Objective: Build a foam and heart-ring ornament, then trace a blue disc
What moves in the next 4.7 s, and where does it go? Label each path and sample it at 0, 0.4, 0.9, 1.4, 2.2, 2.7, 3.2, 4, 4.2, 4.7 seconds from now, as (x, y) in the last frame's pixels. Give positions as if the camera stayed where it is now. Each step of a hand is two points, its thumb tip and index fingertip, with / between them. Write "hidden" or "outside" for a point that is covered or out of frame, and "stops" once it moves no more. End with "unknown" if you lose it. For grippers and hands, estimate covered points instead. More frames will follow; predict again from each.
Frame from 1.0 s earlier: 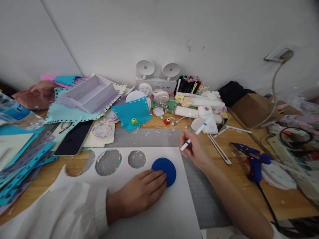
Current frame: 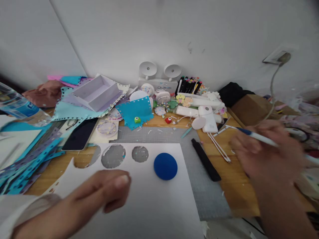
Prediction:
blue disc: (165, 166) (166, 162) (165, 155) (164, 155) stops
white marker with teal band: (269, 141) (186, 136) (186, 136) (188, 132) (180, 144) (179, 144) (178, 142) (173, 144) (173, 143) (173, 129)
left hand: (126, 176)/(114, 208) (180, 192)/(178, 175) (174, 182)/(175, 167) (174, 183)/(174, 168) (174, 183)/(175, 167) (174, 178)/(174, 164) (175, 180)/(174, 166) stops
right hand: (260, 129)/(264, 132) (176, 128)/(179, 134) (178, 130)/(179, 134) (180, 128)/(182, 132) (171, 142)/(164, 143) (170, 142)/(163, 143) (169, 139)/(163, 143) (164, 145)/(161, 143) (164, 144)/(160, 143) (165, 122)/(162, 136)

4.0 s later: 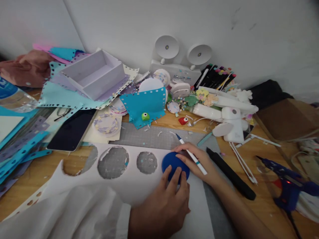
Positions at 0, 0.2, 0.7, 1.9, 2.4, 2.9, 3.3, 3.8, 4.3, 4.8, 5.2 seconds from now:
blue disc: (175, 166) (175, 166) (175, 165) (175, 166) (174, 165) (175, 165) (175, 164) (176, 164) (175, 166) (184, 178) (184, 178)
white marker with teal band: (192, 155) (192, 155) (199, 140) (175, 134) (208, 157) (221, 198) (217, 220) (203, 229) (215, 155) (145, 158) (145, 157)
left hand: (192, 207)/(189, 183) (192, 206)/(189, 183) (192, 208)/(189, 184) (191, 208)/(189, 183) (193, 205)/(186, 183) (192, 193)/(186, 181) (192, 192)/(186, 180) (191, 191)/(186, 181) (194, 205)/(186, 184) (193, 204)/(182, 184) (194, 204)/(183, 184)
right hand: (179, 154)/(175, 152) (179, 154)/(175, 152) (188, 128)/(180, 146) (166, 125)/(171, 144) (198, 144)/(194, 159) (207, 178)/(199, 187) (200, 194)/(194, 203) (183, 207)/(178, 208) (204, 135)/(208, 157) (135, 166)/(150, 169) (136, 163)/(148, 164)

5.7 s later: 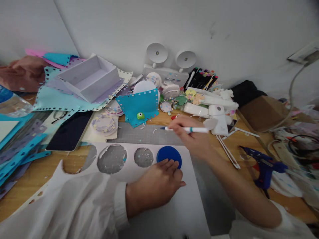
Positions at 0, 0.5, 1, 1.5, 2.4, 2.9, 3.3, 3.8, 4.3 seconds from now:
blue disc: (169, 157) (175, 162) (175, 165) (174, 164) (174, 164) (172, 164) (165, 138) (155, 128) (161, 129)
white marker with teal band: (185, 129) (218, 217) (179, 203) (251, 214) (202, 226) (189, 164) (174, 134) (155, 125) (145, 132)
white marker cap: hidden hidden hidden (171, 168) (167, 212) (183, 145) (170, 122) (154, 115) (146, 121)
left hand: (185, 186)/(177, 176) (182, 159)/(177, 168) (184, 157)/(178, 168) (182, 177)/(175, 175) (164, 202)/(152, 205) (173, 235)/outside outside outside outside
right hand: (171, 124)/(170, 133) (196, 194)/(203, 202) (172, 186)/(172, 195) (226, 200)/(230, 199) (190, 231)/(188, 225) (177, 181)/(177, 161) (166, 146)/(166, 135) (149, 133)/(149, 125) (204, 148)/(204, 141)

